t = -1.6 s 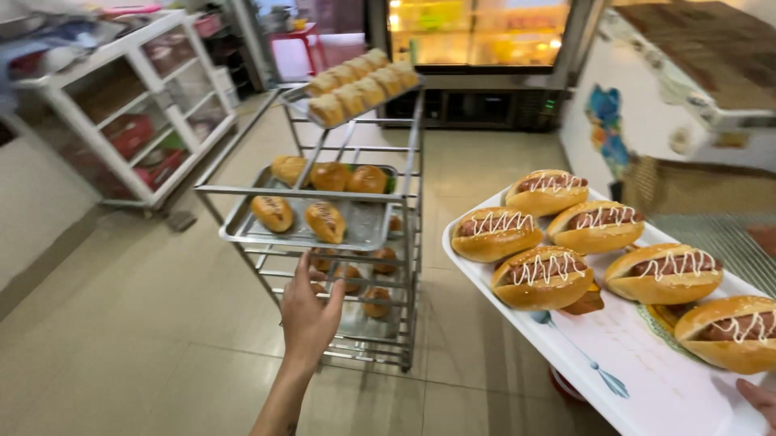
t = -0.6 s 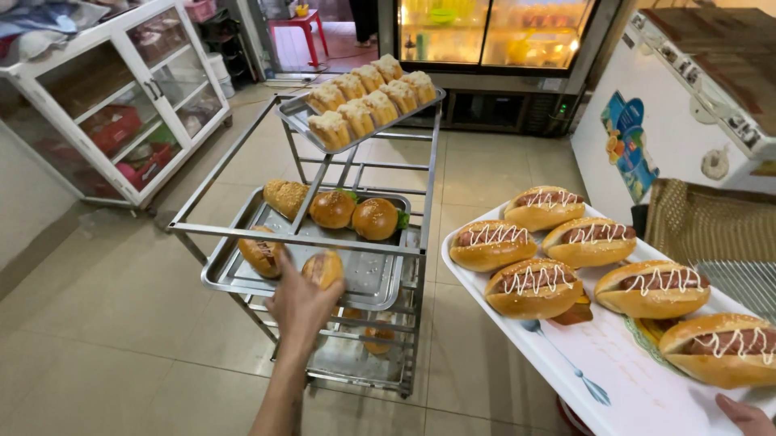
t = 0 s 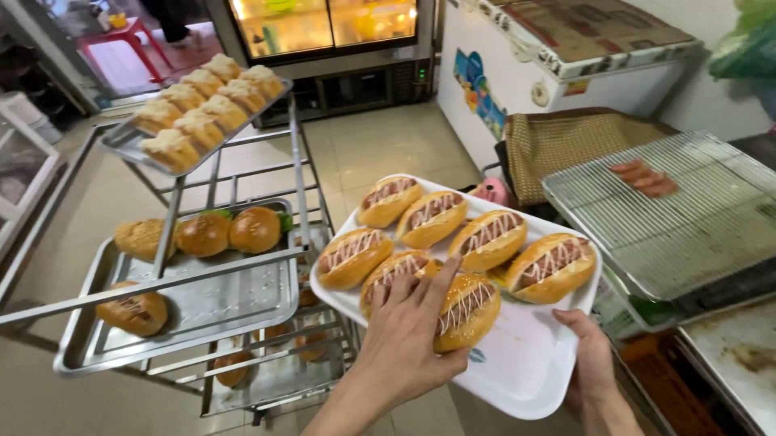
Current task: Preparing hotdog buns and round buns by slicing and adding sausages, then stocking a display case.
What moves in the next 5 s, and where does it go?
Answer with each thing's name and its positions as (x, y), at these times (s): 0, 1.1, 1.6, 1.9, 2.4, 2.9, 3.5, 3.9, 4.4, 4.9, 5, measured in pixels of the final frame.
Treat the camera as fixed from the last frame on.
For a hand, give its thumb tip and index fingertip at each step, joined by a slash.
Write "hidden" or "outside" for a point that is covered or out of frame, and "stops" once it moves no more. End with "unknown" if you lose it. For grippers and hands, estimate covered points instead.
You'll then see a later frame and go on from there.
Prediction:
white plastic tray of hotdog buns: (467, 291) hidden hidden hidden outside outside outside outside outside (0, 214) (25, 201)
sesame hotdog bun with sausage and mayonnaise: (462, 312) hidden hidden hidden outside outside outside outside outside outside (5, 218)
sesame hotdog bun with sausage and mayonnaise: (132, 309) (117, 326) (134, 347) (152, 380) outside outside outside outside outside (72, 256) (85, 243)
left hand: (460, 356)/(453, 256) (157, 321)/(61, 339) (141, 361)/(49, 355) (143, 423)/(73, 372) outside outside outside outside outside outside outside

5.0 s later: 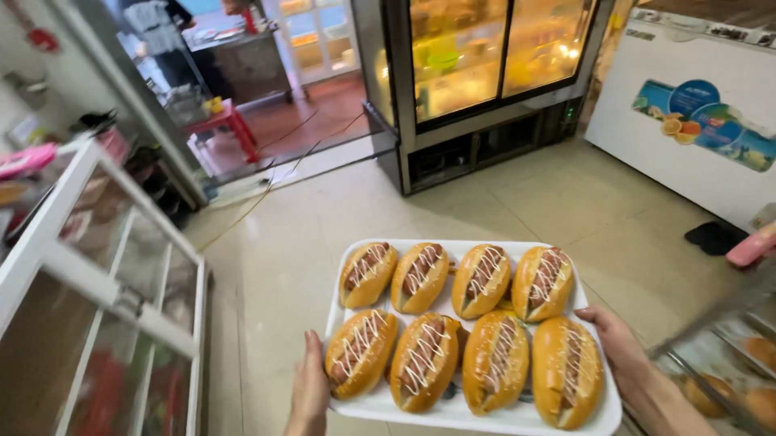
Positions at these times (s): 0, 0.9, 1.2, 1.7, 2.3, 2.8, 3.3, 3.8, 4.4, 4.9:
white plastic tray of hotdog buns: (464, 331) (353, 139) (339, 93) (342, 62) (389, 19) outside outside outside outside outside
sesame hotdog bun with sausage and mayonnaise: (496, 361) (365, 150) (347, 104) (348, 70) (394, 24) outside outside outside outside outside
sesame hotdog bun with sausage and mayonnaise: (567, 372) (404, 161) (380, 115) (374, 80) (413, 33) (440, 7) outside outside outside outside
white-framed glass display case door: hidden (372, 33) (372, 33) (372, 33) (372, 33) (372, 33) (372, 33) (372, 33) (398, 33) (415, 9)
left hand: (308, 335)/(342, 347) (278, 142)/(295, 161) (281, 100)/(295, 117) (290, 67)/(302, 83) (351, 24)/(359, 36) outside/(394, 8) outside outside outside outside
right hand: (583, 312)/(565, 314) (417, 132)/(409, 143) (399, 101)/(395, 111) (386, 59)/(379, 65) (423, 16)/(417, 23) outside/(447, 6) outside outside outside outside

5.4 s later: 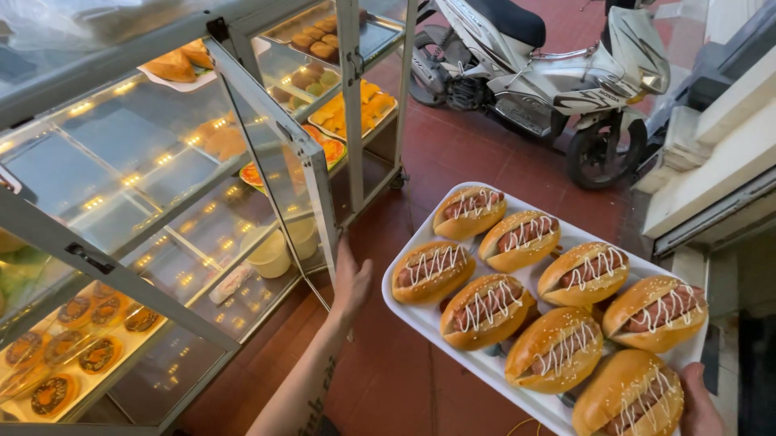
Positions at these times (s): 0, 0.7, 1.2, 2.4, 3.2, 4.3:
white plastic tray of hotdog buns: (546, 309) (404, 326) (372, 351) (288, 301) (275, 309) (275, 309)
sesame hotdog bun with sausage and mayonnaise: (554, 350) (422, 363) (363, 375) (313, 296) (299, 303) (299, 303)
sesame hotdog bun with sausage and mayonnaise: (629, 397) (482, 377) (395, 416) (341, 280) (320, 283) (320, 283)
white-framed glass display case door: (279, 182) (342, 164) (342, 164) (470, 243) (468, 221) (440, 273)
left hand: (367, 264)/(342, 232) (377, 405)/(370, 385) (325, 379)/(329, 373) (306, 330)/(308, 331) (341, 331)/(350, 330) (328, 276)/(330, 230)
right hand: (696, 363)/(659, 346) (524, 332)/(488, 330) (535, 301)/(568, 286) (596, 312)/(594, 317) (539, 303)/(565, 289) (379, 361)/(387, 332)

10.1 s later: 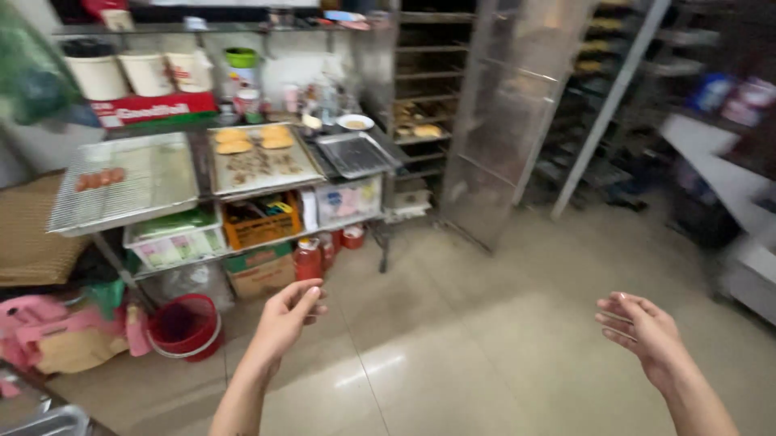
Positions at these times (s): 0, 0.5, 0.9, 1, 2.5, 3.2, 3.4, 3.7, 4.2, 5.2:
long thin knife: hidden hidden hidden hidden (195, 142) (195, 142) (195, 142) (195, 142) (195, 142) (201, 174)
left hand: (312, 287)/(320, 279) (217, 238)/(216, 235) (212, 163)/(211, 164) (222, 145)/(220, 147) (236, 152)/(242, 138) (232, 141)/(232, 123) (229, 146)/(233, 131) (228, 138)/(237, 123) (220, 146)/(220, 137) (200, 187)/(198, 192)
right hand: (621, 293)/(608, 293) (404, 150)/(399, 154) (353, 118)/(351, 121) (345, 117)/(343, 121) (272, 144)/(267, 134) (266, 133)/(262, 120) (270, 138)/(263, 127) (270, 134)/(262, 123) (262, 134)/(258, 127) (225, 137)/(234, 148)

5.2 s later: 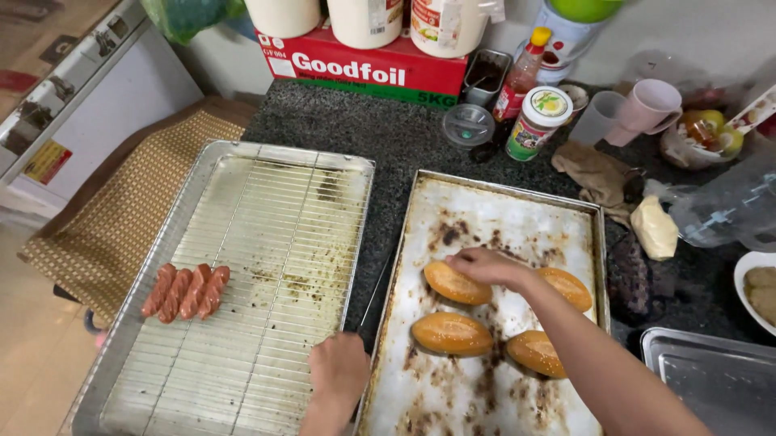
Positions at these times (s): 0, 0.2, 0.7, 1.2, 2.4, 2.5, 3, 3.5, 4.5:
plain oval bread bun: (457, 282) (456, 281) (511, 243) (554, 291) (511, 303) (512, 303) (501, 314) (508, 311) (520, 298)
long thin knife: (371, 303) (375, 289) (391, 270) (528, 292) (513, 291) (514, 296) (504, 287) (510, 300) (518, 301)
left hand: (354, 352)/(348, 358) (363, 338)/(352, 349) (389, 314)/(380, 312) (533, 364)/(514, 361) (502, 389)/(481, 374) (500, 395)/(480, 388) (497, 386)/(476, 380) (499, 407)/(478, 397) (498, 418)/(478, 407)
right hand: (445, 260)/(453, 259) (444, 261)/(452, 264) (529, 217)/(496, 220) (591, 232)/(537, 234) (536, 249)/(493, 243) (536, 248)/(494, 241) (522, 255)/(482, 253) (530, 254)/(488, 249) (539, 245)/(501, 237)

